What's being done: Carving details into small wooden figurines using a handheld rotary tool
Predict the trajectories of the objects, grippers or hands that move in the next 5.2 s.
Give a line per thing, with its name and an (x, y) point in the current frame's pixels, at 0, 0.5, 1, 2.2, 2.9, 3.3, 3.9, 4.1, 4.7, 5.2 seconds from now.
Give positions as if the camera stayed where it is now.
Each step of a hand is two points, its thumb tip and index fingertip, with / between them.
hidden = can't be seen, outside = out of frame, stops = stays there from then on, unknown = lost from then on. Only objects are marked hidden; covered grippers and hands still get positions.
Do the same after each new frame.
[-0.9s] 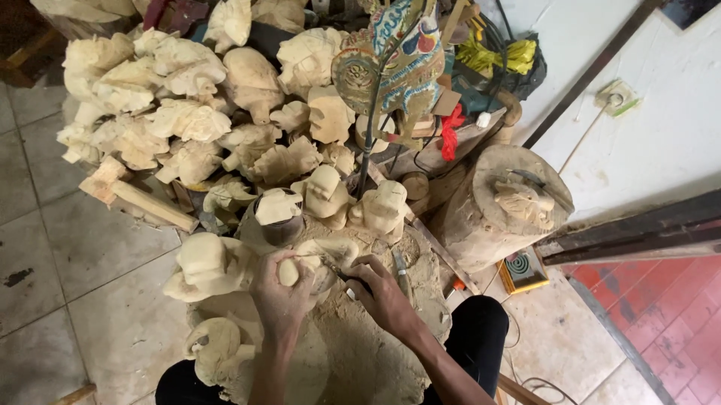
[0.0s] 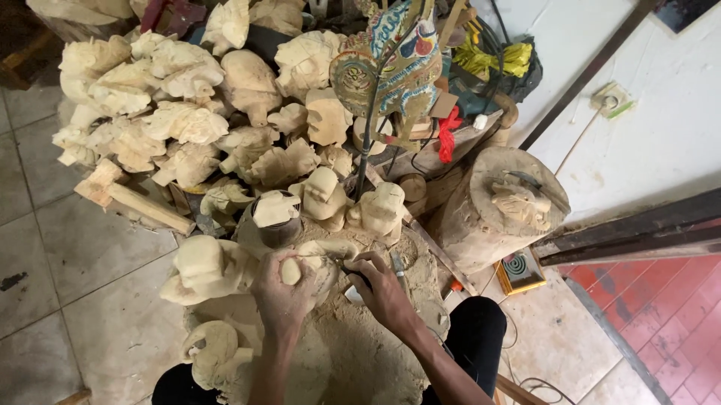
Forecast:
partly carved wooden puppet head: (314, 264) (317, 262) (322, 263) (329, 246) (326, 246) stops
black-handled carving tool: (353, 273) (359, 273) (361, 272) (358, 278) (364, 268) (363, 266) (364, 267) (363, 266) (362, 264) (363, 246)
left hand: (299, 262)/(296, 252) (309, 254)/(301, 245) (319, 241)/(310, 235) (328, 225)/(321, 221) (324, 227)/(318, 225) (321, 226)/(315, 224) stops
right hand: (350, 277)/(346, 264) (352, 277)/(349, 266) (355, 273)/(350, 261) (354, 276)/(348, 268) (357, 269)/(352, 262) (355, 267)/(350, 259) (355, 267)/(350, 259) (357, 264)/(349, 256) (354, 264)/(349, 254) (359, 257)/(355, 239)

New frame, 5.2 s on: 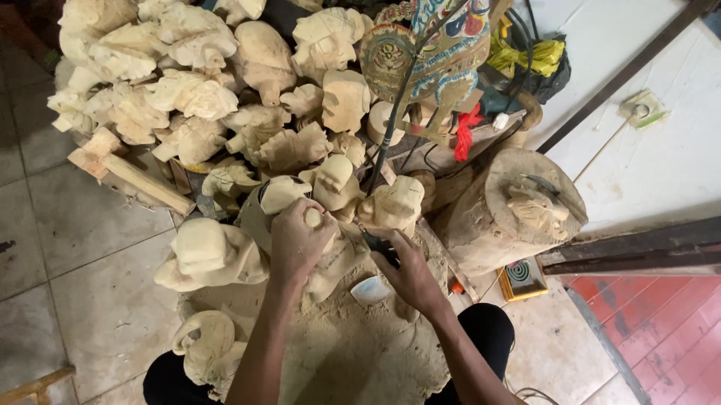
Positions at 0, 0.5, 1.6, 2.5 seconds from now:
black-handled carving tool: (377, 245) (363, 254) (363, 259) (389, 246)
left hand: (328, 218)/(322, 215) (320, 215)/(337, 224) (320, 211)/(329, 217) (370, 265)/(359, 228)
right hand: (372, 256)/(369, 236) (352, 260)/(350, 244) (357, 260)/(354, 249) (380, 251)/(377, 239)

